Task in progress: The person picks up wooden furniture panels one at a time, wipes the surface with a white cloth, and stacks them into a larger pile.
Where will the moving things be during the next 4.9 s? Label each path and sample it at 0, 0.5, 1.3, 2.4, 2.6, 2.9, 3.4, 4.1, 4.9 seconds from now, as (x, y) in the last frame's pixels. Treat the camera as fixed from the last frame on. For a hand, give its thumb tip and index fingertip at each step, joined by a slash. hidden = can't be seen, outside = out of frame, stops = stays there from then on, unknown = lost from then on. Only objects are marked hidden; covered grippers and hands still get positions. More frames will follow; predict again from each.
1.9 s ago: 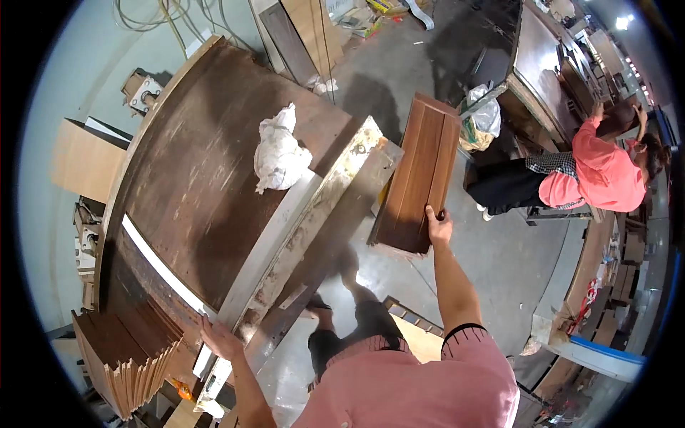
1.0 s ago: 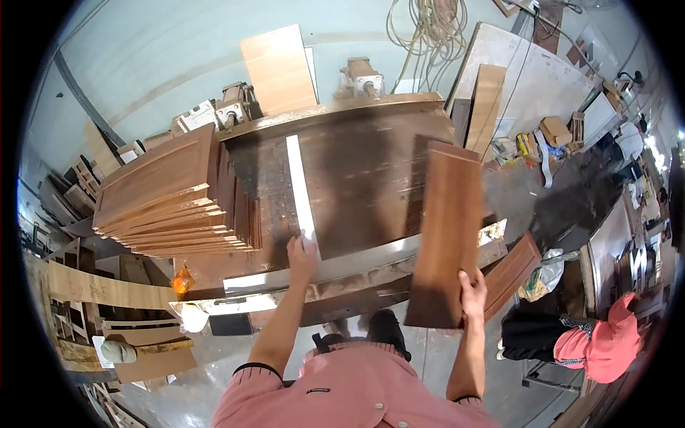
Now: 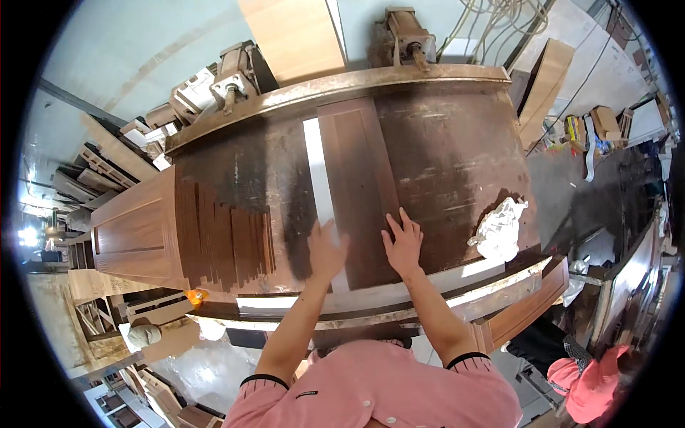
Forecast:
brown wooden door panel: (360, 193) (362, 193) (361, 193) (358, 193) (361, 195) (363, 195) (340, 192) (122, 256) (129, 224)
left hand: (347, 238)/(329, 221) (339, 184)/(317, 166) (347, 180)/(324, 159) (342, 183)/(321, 163) (343, 220)/(325, 198) (347, 232)/(333, 216) (334, 209)/(332, 193) (113, 274)/(123, 265) (319, 319)/(324, 315)
right hand: (386, 234)/(391, 218) (385, 185)/(394, 165) (375, 165)/(380, 154) (376, 193)/(389, 172) (386, 238)/(406, 218) (389, 238)/(408, 217) (388, 290)/(411, 269) (177, 246)/(198, 164) (435, 291)/(439, 284)

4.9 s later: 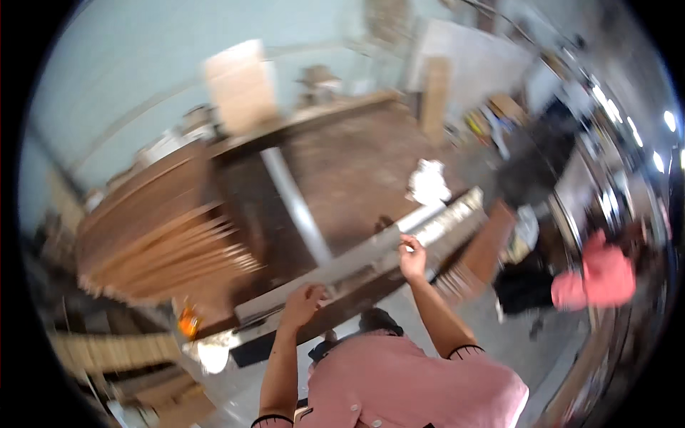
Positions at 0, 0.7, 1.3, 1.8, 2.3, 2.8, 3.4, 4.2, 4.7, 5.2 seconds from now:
brown wooden door panel: (487, 246) (491, 250) (490, 248) (366, 196) (327, 189) (323, 188) (325, 188) (323, 191) stops
left hand: (319, 287)/(321, 288) (337, 255)/(327, 256) (342, 253)/(337, 256) (335, 253)/(337, 260) (314, 227)/(300, 222) (310, 219)/(295, 209) (309, 177)/(289, 168) (308, 179)/(289, 169) (308, 182)/(290, 171) (309, 187)/(290, 174)
right hand: (401, 243)/(402, 236) (477, 279)/(479, 289) (473, 285)/(480, 285) (394, 226)/(400, 210) (355, 217)/(363, 196) (360, 216)/(363, 199) (325, 163)/(328, 155) (324, 164)/(327, 156) (325, 167)/(328, 159) (331, 186)/(339, 166)

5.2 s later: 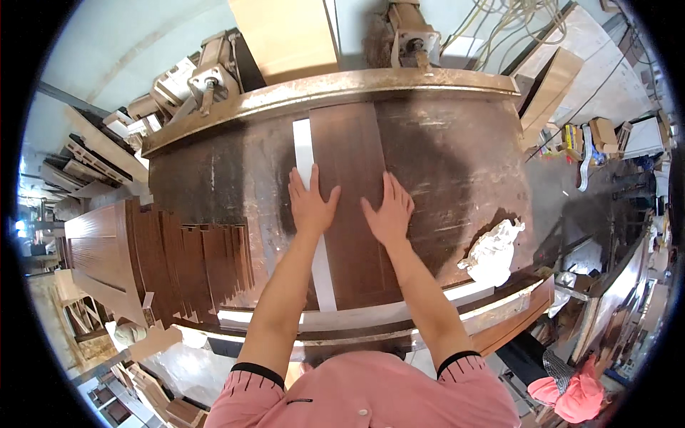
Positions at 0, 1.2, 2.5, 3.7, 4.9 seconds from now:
brown wooden door panel: (354, 203) (347, 199) (97, 245) stops
left hand: (336, 191)/(314, 166) (329, 257)/(323, 227) (94, 306)/(112, 306) (121, 175)/(116, 160) (133, 191)/(129, 162)
right hand: (367, 201)/(389, 175) (405, 318)/(406, 301) (145, 179)/(159, 140) (162, 293)/(162, 285) (296, 314)/(297, 306)

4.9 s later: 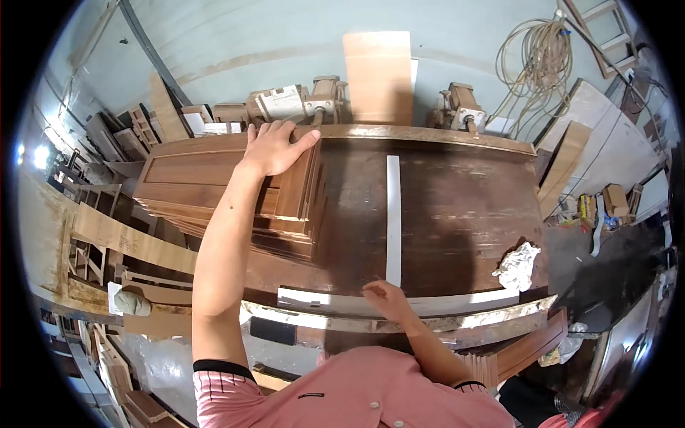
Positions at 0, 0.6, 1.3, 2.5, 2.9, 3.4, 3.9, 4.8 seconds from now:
brown wooden door panel: (532, 347) (532, 347) (522, 347) (457, 247) (428, 223) (434, 217) (428, 210) (428, 212)
left hand: (315, 135)/(291, 124) (384, 303)/(385, 289) (366, 296)/(357, 278) (380, 300)/(370, 284) (389, 272)/(376, 257) (397, 260)/(386, 243) (415, 214)/(399, 193) unknown
right hand: (366, 294)/(367, 289) (401, 328)/(403, 323) (501, 361)/(503, 367) (467, 278)/(482, 262) (438, 252)/(452, 236) (441, 263)/(447, 245) (436, 207)/(443, 197) (437, 207)/(442, 200)

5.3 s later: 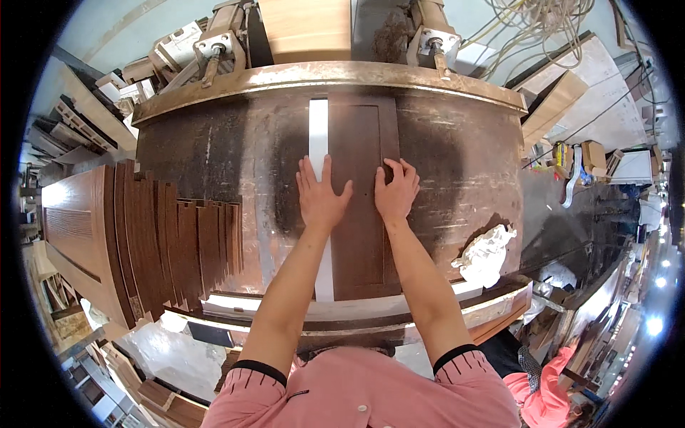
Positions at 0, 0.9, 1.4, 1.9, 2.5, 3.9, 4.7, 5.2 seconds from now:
brown wooden door panel: (364, 195) (371, 197) (316, 196) (176, 179) (61, 233) (70, 232) stops
brown wooden door panel: (501, 320) (501, 320) (501, 320) (501, 320) (501, 320) (489, 322) (507, 334) (401, 233)
left hand: (348, 183)/(326, 155) (333, 254)/(323, 232) (311, 208)/(302, 188) (174, 363)/(136, 322) (56, 271)/(73, 256) (300, 293)/(288, 275) (319, 299)/(308, 283) (326, 306)/(317, 289)
right hand: (382, 171)/(389, 162) (390, 241)/(410, 221) (357, 294)/(361, 278) (445, 345)/(440, 308) (74, 280)/(85, 209) (454, 336)/(458, 344) (475, 367)/(486, 359) (413, 282)/(433, 257)

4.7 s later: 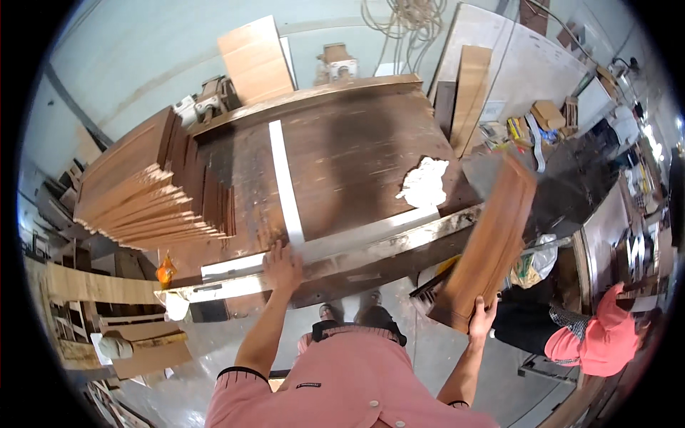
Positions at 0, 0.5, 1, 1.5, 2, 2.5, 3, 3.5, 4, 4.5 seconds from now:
brown wooden door panel: (489, 244) (342, 178) (315, 170) (314, 164) (312, 162) (312, 165) (313, 163) (311, 164) (318, 168) (279, 165)
left hand: (299, 256)/(288, 246) (305, 260)/(296, 249) (291, 219)/(279, 210) (295, 204)/(281, 192) (306, 166)/(288, 154) unknown
right hand: (479, 297)/(490, 287) (364, 213)/(377, 193) (342, 202)/(345, 186) (342, 191)/(346, 175) (323, 154)/(330, 142) (324, 153)/(329, 143) (325, 153)/(329, 143) (325, 167)/(333, 151) (345, 208)/(359, 192) (319, 218)/(318, 208)

